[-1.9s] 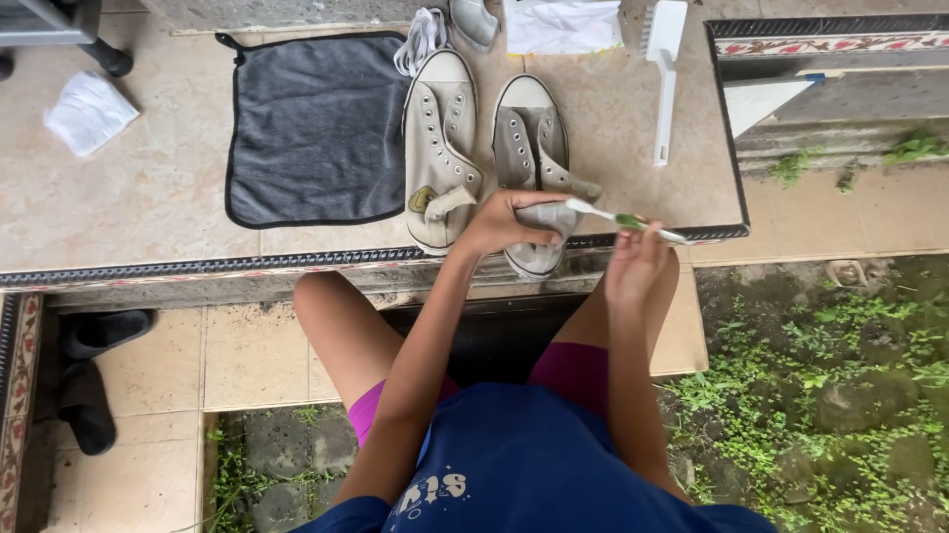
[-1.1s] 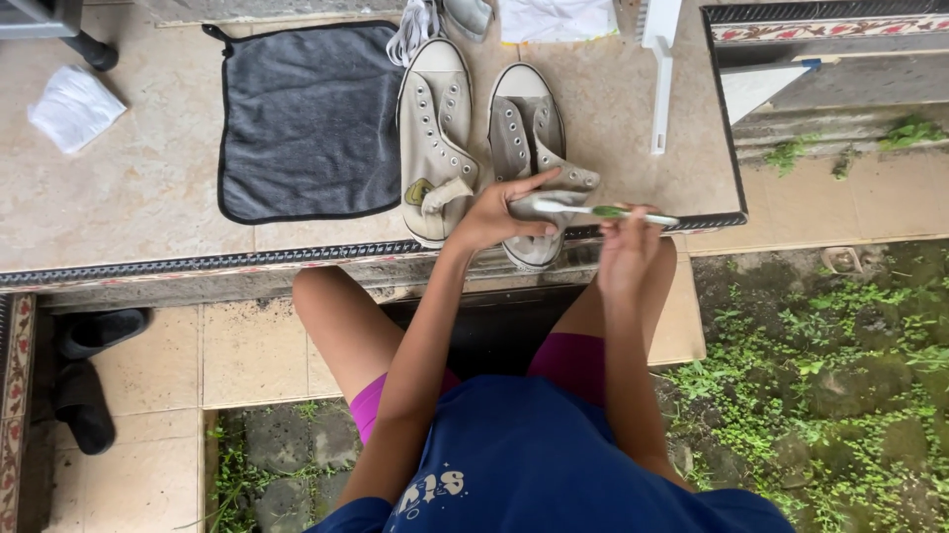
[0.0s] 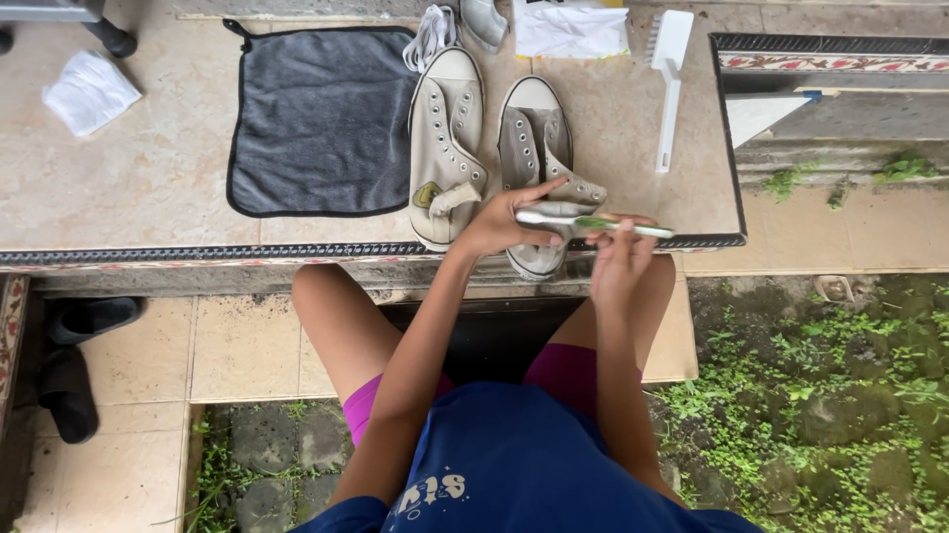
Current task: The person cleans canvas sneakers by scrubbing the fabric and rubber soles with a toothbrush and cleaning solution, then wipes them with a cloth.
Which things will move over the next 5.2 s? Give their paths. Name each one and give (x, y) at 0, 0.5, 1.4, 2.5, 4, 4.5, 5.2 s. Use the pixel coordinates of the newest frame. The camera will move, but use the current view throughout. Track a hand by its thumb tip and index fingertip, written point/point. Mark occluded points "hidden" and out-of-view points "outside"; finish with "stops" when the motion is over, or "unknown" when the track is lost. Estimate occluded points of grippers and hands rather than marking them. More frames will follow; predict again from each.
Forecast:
white and green toothbrush: (593, 224) (597, 224) (633, 218) (631, 218) (642, 232) (626, 225) (621, 212)
left hand: (564, 251)/(566, 184) (563, 252)/(562, 174) (561, 256)/(562, 173) (561, 254)/(562, 174) (561, 251)/(568, 175) (563, 254)/(569, 171) (560, 219)/(554, 204)
right hand: (632, 220)/(632, 218) (622, 216)/(621, 214) (673, 214)/(671, 208) (668, 208)/(665, 205) (680, 234)/(674, 232) (664, 222)/(659, 223) (661, 206)/(657, 207)

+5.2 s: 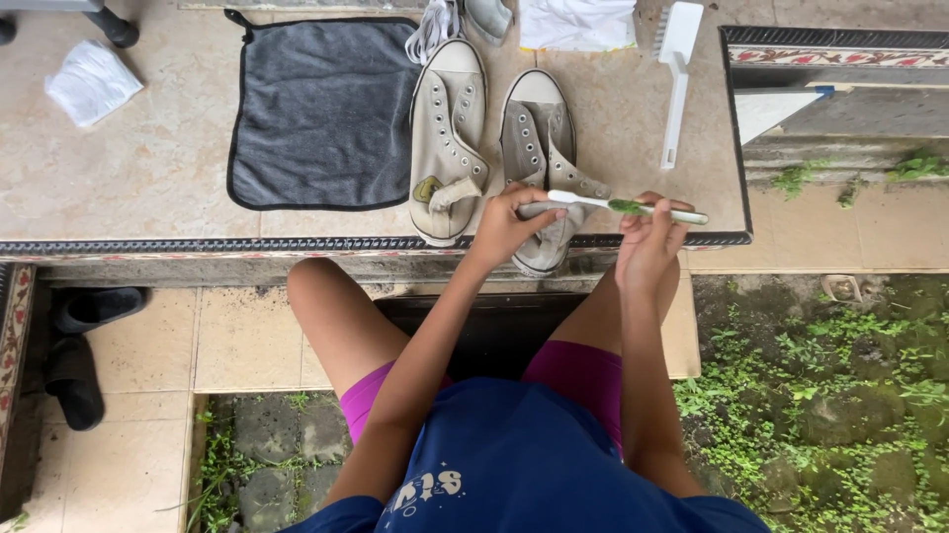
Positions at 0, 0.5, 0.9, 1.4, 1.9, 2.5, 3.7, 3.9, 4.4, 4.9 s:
white and green toothbrush: (627, 207) (624, 210) (682, 219) (607, 188) (578, 225) (600, 219) stops
left hand: (564, 214)/(558, 199) (565, 213)/(560, 202) (571, 234)/(507, 176) (563, 242)/(550, 212) (533, 225)/(519, 195) (543, 217)/(529, 197) (548, 216)/(532, 203) (548, 218)/(533, 204) (546, 220)/(530, 205) (552, 216)/(532, 193)
right hand: (668, 202)/(664, 203) (664, 201)/(663, 205) (721, 224)/(721, 229) (637, 206)/(644, 213) (596, 244)/(584, 221) (616, 229)/(603, 212) (612, 227)/(603, 218) (616, 229)/(606, 211) (613, 226)/(604, 206) (621, 232)/(610, 215)

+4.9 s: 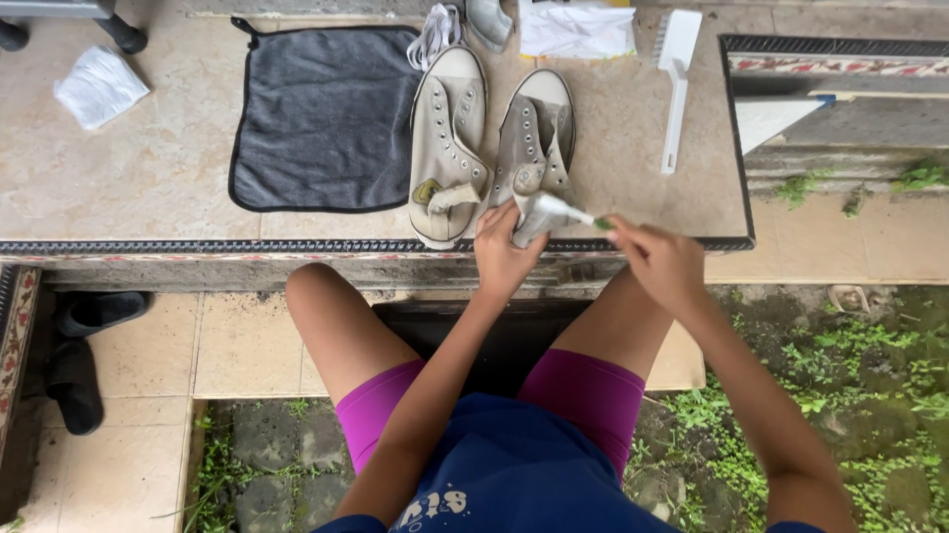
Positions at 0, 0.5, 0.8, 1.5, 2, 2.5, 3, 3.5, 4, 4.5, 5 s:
white and green toothbrush: (602, 222) (605, 219) (594, 225) (599, 220) (595, 232) (582, 242) (599, 220) (586, 229) (595, 220) (587, 236) (637, 194)
right hand: (617, 239)/(606, 222) (619, 234)/(612, 218) (605, 240)/(597, 227) (611, 236)/(607, 231) (608, 246)/(599, 239) (598, 254)/(589, 239) (612, 237)/(606, 228) (601, 246)/(591, 225) (604, 236)/(596, 218) (602, 254)/(595, 239) (636, 215)/(620, 238)

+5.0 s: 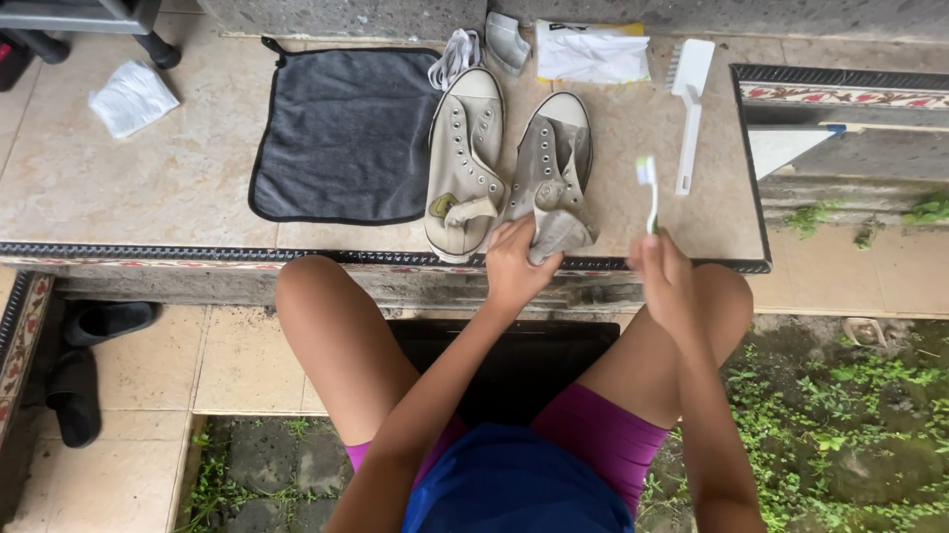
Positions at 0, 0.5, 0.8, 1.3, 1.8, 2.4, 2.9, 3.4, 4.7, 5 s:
white and green toothbrush: (651, 216) (619, 152) (549, 142) (590, 114) (608, 106) (641, 95) (652, 99) (645, 107) (615, 136) (635, 122)
damp grey canvas high-top sneaker: (552, 178) (546, 177) (539, 180) (539, 179) (537, 178) (544, 180) (558, 183) (566, 198) stops
left hand: (557, 243)/(544, 217) (558, 245)/(542, 217) (554, 232)/(539, 221) (520, 216)/(533, 236) (517, 201)/(529, 215) (492, 208)/(503, 207) (499, 222)/(511, 226) (568, 244)/(596, 231) (588, 247)/(604, 240) (594, 248)/(603, 241)
right hand: (650, 236)/(634, 259) (572, 221)/(607, 211) (533, 222)/(564, 203) (546, 172)/(588, 169) (554, 169)/(590, 162) (592, 135)/(605, 126) (607, 133)/(628, 130) (573, 161)/(624, 131) (581, 182)/(626, 180) (578, 190)/(624, 164)

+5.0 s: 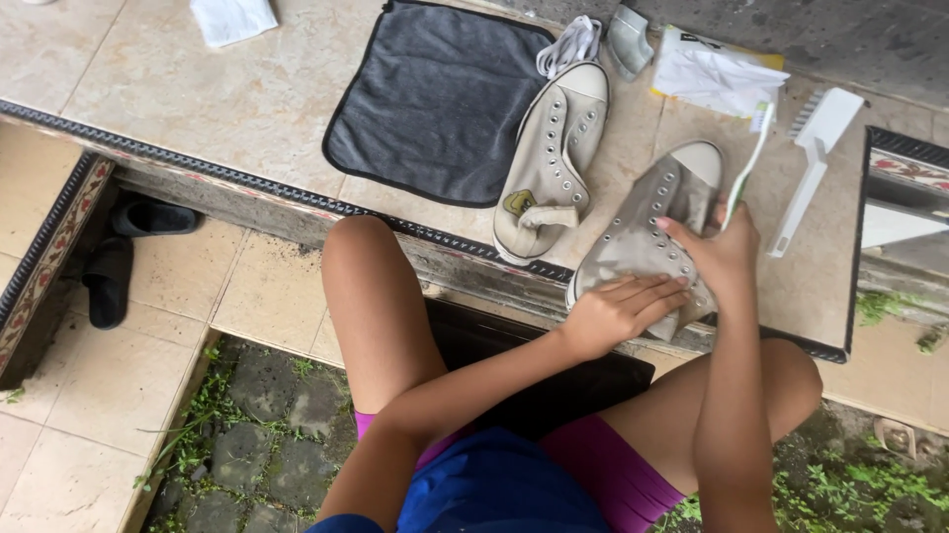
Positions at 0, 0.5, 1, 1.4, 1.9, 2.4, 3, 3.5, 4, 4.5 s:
white and green toothbrush: (746, 170) (733, 141) (642, 151) (718, 117) (693, 130) (733, 139) (763, 137) (779, 173) (785, 188) (751, 173)
damp grey canvas high-top sneaker: (652, 234) (634, 200) (636, 198) (640, 199) (641, 198) (651, 198) (664, 185) (679, 197) stops
left hand: (672, 300)/(683, 294) (663, 266)/(671, 260) (660, 266)/(669, 261) (664, 267)/(675, 258) (651, 269)/(683, 257) (669, 286)/(685, 283) (656, 282)/(657, 224) (631, 252)/(663, 231) (623, 251)/(655, 231) (629, 245)/(660, 224)
right hand: (660, 226)/(717, 210) (657, 195)/(694, 158) (625, 197)/(650, 192) (667, 174)/(686, 180) (626, 190)/(666, 174) (661, 185)/(700, 175) (691, 166)/(723, 172) (720, 225)/(757, 220) (725, 258)/(760, 240) (706, 218)/(729, 221)

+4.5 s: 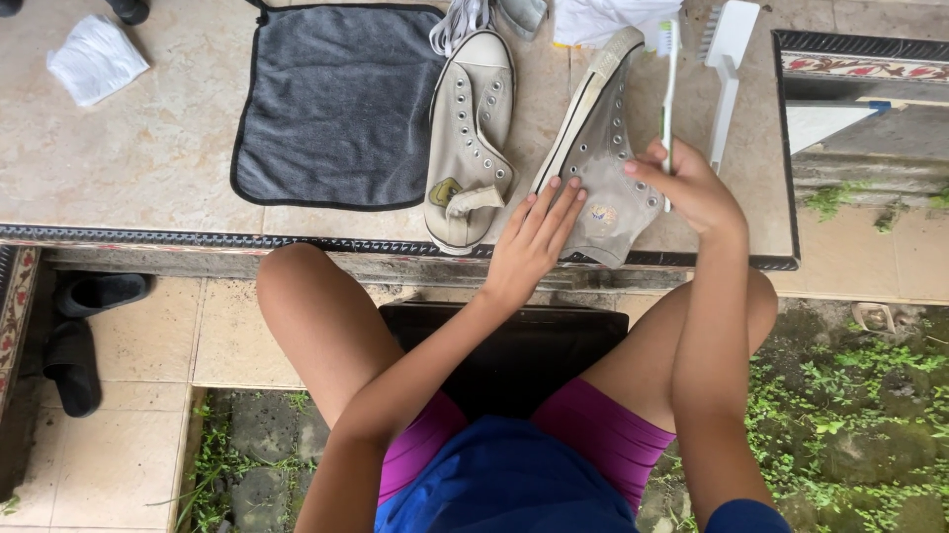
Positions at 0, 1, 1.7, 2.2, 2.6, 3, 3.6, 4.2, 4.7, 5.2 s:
white and green toothbrush: (669, 114) (667, 108) (684, 108) (683, 48) (554, 8) (543, 3) outside outside outside outside
damp grey canvas high-top sneaker: (601, 154) (582, 148) (592, 152) (592, 152) (593, 158) (590, 160) (588, 162) (590, 160) stops
left hand: (562, 218)/(585, 191) (624, 243)/(612, 170) (585, 227)/(624, 190) (595, 227)/(610, 206) (603, 235)/(614, 213) (598, 235)/(611, 211) (594, 233)/(608, 213) (595, 230)/(607, 213) (598, 215)/(606, 210) (598, 218)/(613, 210)
right hand: (637, 169)/(660, 166) (627, 162)/(657, 163) (625, 154)/(657, 153) (689, 74)/(671, 89) (565, 12)/(566, 6) (556, 15)/(545, 20) (550, 0)/(544, 3) outside outside/(572, 1) outside

